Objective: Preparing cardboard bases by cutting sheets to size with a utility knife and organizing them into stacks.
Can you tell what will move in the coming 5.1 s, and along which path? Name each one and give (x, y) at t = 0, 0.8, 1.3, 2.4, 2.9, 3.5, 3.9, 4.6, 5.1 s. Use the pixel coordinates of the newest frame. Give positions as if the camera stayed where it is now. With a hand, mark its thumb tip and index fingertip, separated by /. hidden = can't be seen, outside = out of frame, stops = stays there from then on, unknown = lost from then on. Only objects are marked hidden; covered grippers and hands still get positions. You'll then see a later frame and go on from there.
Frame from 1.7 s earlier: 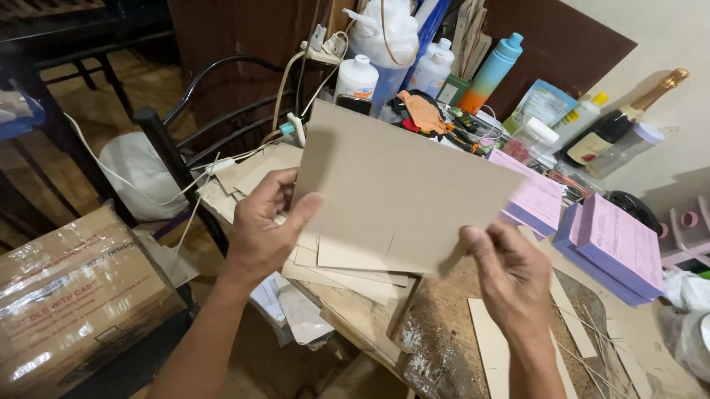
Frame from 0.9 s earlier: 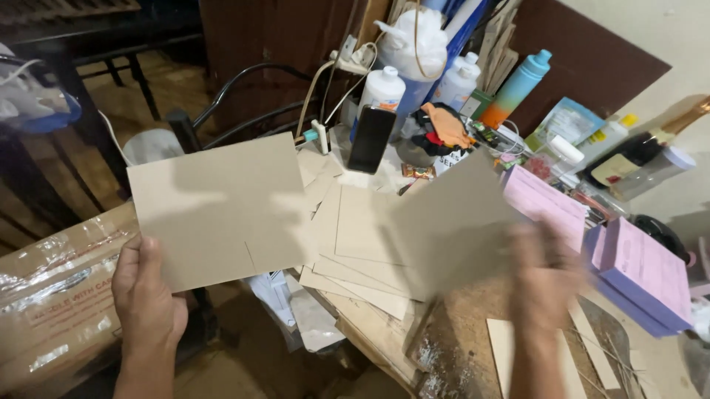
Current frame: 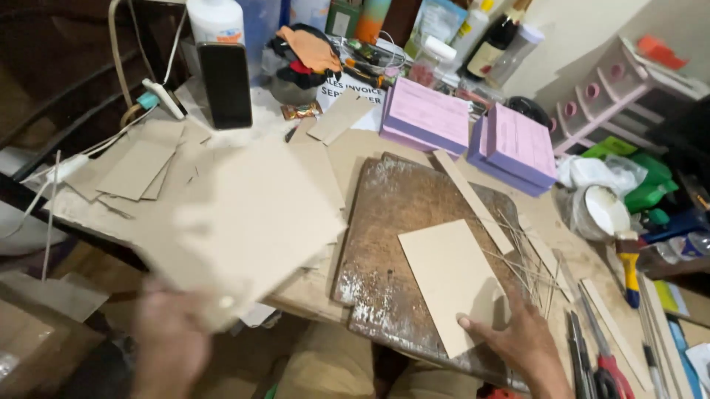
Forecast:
cardboard sheet with pencil mark: (244, 233) (397, 284) (417, 323) (373, 271) stops
trimmed cardboard sheet: (453, 283) (544, 305) (454, 287) (431, 243) stops
stack of cardboard sheets: (311, 177) (311, 177) (311, 177) (254, 195) (276, 195) (287, 202) (287, 229) (252, 243) (259, 240)
left hand: (207, 294)/(181, 262) (341, 308)/(327, 278) (399, 364)/(400, 339) (211, 207)/(214, 208) (229, 192)/(197, 156) (236, 211)/(226, 182) (215, 219)/(219, 207) (210, 221)/(210, 194) (211, 225)/(203, 192)
right hand: (463, 319)/(506, 285) (575, 357)/(571, 344) (474, 342)/(480, 330) (301, 189)/(335, 174) (318, 204)/(349, 153) (317, 218)/(337, 194) (324, 231)/(335, 192) (246, 221)/(251, 232) (262, 220)/(260, 228)

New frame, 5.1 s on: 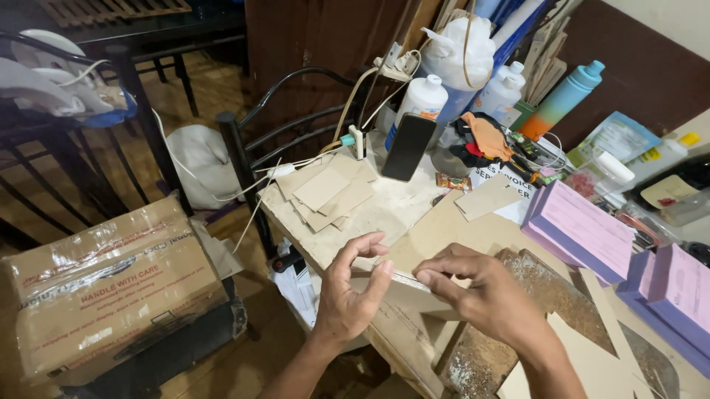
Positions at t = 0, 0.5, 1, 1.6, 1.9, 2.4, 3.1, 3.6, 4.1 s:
stack of cardboard sheets: (410, 294) (411, 294) (425, 298) (430, 303) (432, 308) (441, 310) (444, 323) (446, 314) (428, 298)
plain cardboard sheet: hidden (394, 260) (402, 271) (424, 245) (572, 208) (506, 261) (482, 284) (482, 267) hidden
left hand: (388, 267)/(385, 236) (388, 265)/(370, 217) (384, 261)/(377, 223) (381, 267)/(366, 226) (375, 264)/(383, 250) (412, 285)/(403, 245) (402, 283)/(407, 271) (399, 265)/(401, 257) (398, 249)/(377, 259)
right hand: (423, 278)/(413, 283) (423, 265)/(416, 270) (425, 277)/(413, 281) (465, 252)/(457, 240) (597, 260)/(611, 261) (522, 286)/(530, 256) (472, 265)/(470, 272) (504, 285)/(513, 281) (449, 334)/(445, 341)

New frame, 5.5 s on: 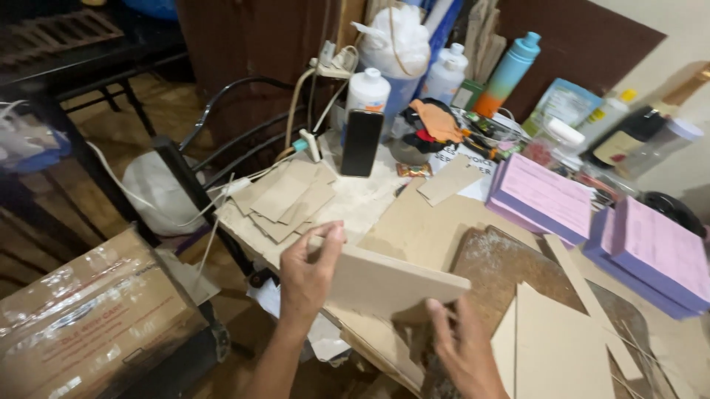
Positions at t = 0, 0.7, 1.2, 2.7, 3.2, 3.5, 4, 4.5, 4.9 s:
stack of cardboard sheets: (388, 283) (363, 293) (360, 294) (378, 286) (360, 241) (396, 260) stops
bunch of thin cardboard slivers: hidden hidden hidden hidden outside outside outside (650, 375) (662, 383)
left hand: (339, 233)/(345, 229) (336, 254)/(328, 219) (332, 256)/(315, 212) (345, 264)/(335, 235) (327, 217)/(304, 196) (356, 267)/(349, 243) outside/(502, 372) outside/(489, 377) outside/(497, 373)
right hand: (432, 304)/(437, 291) (420, 280)/(412, 274) (396, 266)/(386, 278) (439, 328)/(444, 279) (414, 296)/(440, 260) unknown

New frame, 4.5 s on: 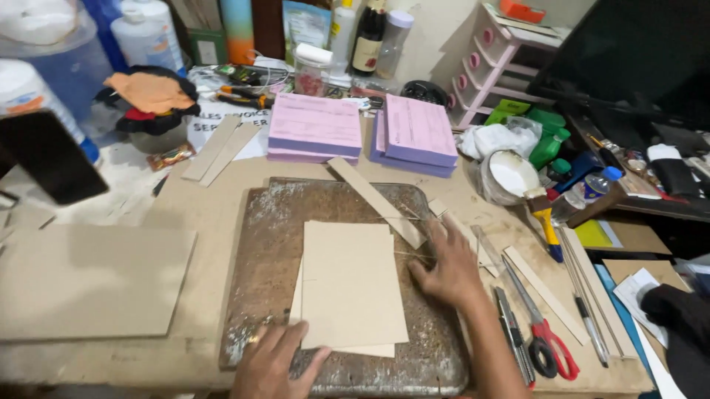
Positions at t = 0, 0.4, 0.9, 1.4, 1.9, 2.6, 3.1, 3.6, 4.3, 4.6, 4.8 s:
trimmed cardboard sheet: (352, 284) (352, 284) (352, 284) (346, 286) (343, 297) (371, 291) stops
wide cardboard strip: (599, 290) (599, 290) (599, 290) (599, 290) (599, 290) (589, 279) hidden hidden (297, 148) (291, 146) (357, 117)
bunch of thin cardboard slivers: (427, 238) (446, 236) (479, 249) stops
left hand: (328, 354)/(306, 325) (328, 355)/(307, 318) (324, 358)/(309, 325) (310, 362)/(292, 334) (299, 379)/(263, 303) (316, 348)/(300, 322) (316, 345)/(300, 311) (318, 347)/(304, 313) (303, 324)/(295, 309) (313, 339)/(302, 316) (314, 344)/(303, 313)
right hand: (410, 262)/(425, 220) (439, 244)/(433, 246) (488, 240)/(509, 223) (373, 335)/(398, 296) (386, 381)/(394, 339) (610, 345)/(609, 330) unknown

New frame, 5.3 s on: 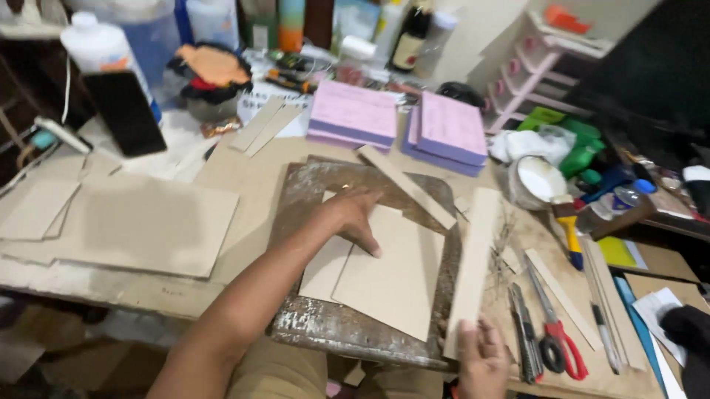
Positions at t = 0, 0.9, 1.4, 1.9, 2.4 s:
trimmed cardboard sheet: (390, 272) (373, 273) (366, 298) (323, 282) (255, 263)
wide cardboard strip: (473, 269) (439, 261) (496, 255) (279, 205) (200, 176)
left hand: (377, 257)/(381, 189) (363, 218)/(356, 223) (335, 253)/(334, 232) (294, 279)/(302, 259) (227, 267)/(224, 259)
right hand: (468, 325)/(473, 317) (443, 304)/(439, 295) (480, 301)/(477, 280) (341, 356)/(343, 333) (439, 209)/(446, 198)

